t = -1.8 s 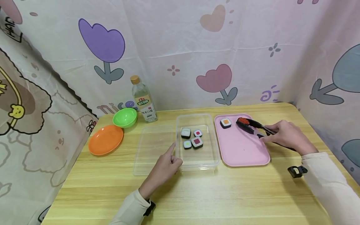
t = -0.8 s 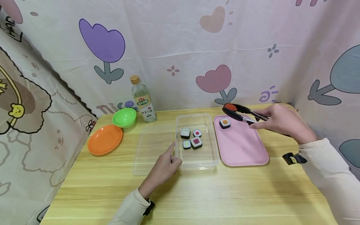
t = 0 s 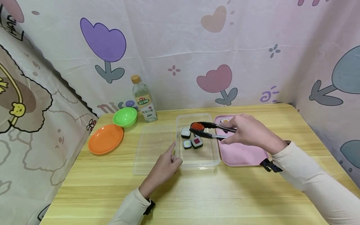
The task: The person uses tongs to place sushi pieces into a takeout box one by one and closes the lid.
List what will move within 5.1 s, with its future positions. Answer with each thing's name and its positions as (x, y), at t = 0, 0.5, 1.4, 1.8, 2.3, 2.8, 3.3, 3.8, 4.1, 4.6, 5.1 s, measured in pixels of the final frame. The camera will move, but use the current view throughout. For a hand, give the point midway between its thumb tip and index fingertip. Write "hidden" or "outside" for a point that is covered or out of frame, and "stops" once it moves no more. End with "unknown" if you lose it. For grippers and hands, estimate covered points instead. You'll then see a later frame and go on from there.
black and silver tongs: (223, 133) (215, 145) (211, 150) (211, 148) (219, 139) (238, 125) (248, 122) (246, 128) stops
red roe sushi: (197, 128) (190, 144) (188, 152) (190, 154) stops
right hand: (219, 137) (210, 148) (206, 155) (207, 152) (216, 142) (235, 128) (243, 124) (242, 128) (242, 131) stops

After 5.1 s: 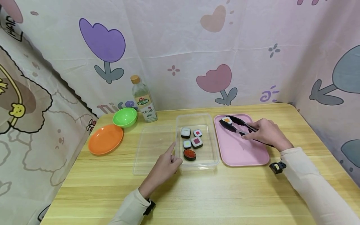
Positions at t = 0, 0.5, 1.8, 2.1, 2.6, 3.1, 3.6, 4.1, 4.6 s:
black and silver tongs: (246, 130) (248, 124) (227, 137) (226, 141) (225, 146) (223, 146) (222, 147) (223, 145) (229, 137)
orange-centered sushi roll: (227, 121) (226, 114) (202, 132) (202, 139) (201, 147) (201, 149) (200, 151) (202, 155) (202, 155)
right hand: (244, 131) (243, 125) (225, 142) (223, 145) (221, 149) (221, 152) (222, 156) (220, 152) (225, 140)

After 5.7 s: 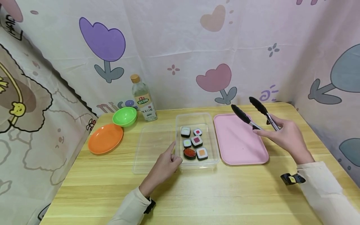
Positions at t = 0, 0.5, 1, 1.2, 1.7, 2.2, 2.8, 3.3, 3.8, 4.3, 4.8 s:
black and silver tongs: (264, 124) (275, 130) (277, 137) stops
clear plastic lid: (155, 148) (155, 148) (155, 148) (155, 148) (155, 148) (155, 148) (155, 148) (155, 148) (155, 148) (156, 146) (152, 138)
left hand: (174, 150) (174, 150) (174, 150) (174, 150) (174, 150) (173, 147) (143, 144) (130, 152) (130, 156) (130, 151) (126, 144)
right hand: (262, 123) (275, 127) (276, 132) (276, 132) (276, 134) (279, 133) (275, 129) (248, 137) (229, 146) (224, 146) (222, 141)

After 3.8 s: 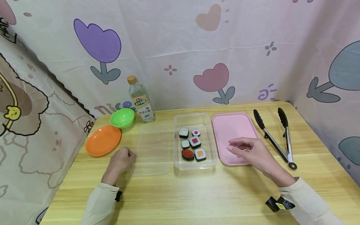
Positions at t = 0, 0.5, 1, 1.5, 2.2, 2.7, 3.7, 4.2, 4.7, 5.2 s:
clear plastic lid: (153, 149) (153, 148) (149, 140) (166, 134) (195, 123) (197, 108) (193, 123) (194, 134) (194, 138) (194, 138)
left hand: (128, 158) (127, 152) (123, 145) (139, 139) (169, 127) (167, 118) (166, 119) (172, 131) (173, 136) (174, 139)
right hand: (227, 146) (222, 147) (220, 142) (213, 137) (215, 121) (217, 115) (214, 120) (210, 134) (207, 140) (207, 142)

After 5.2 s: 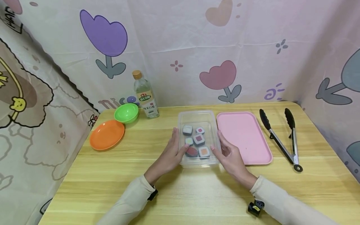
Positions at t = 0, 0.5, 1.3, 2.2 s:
left hand: (178, 136) (179, 137) (178, 124) (187, 115)
right hand: (212, 140) (213, 140) (211, 124) (199, 113)

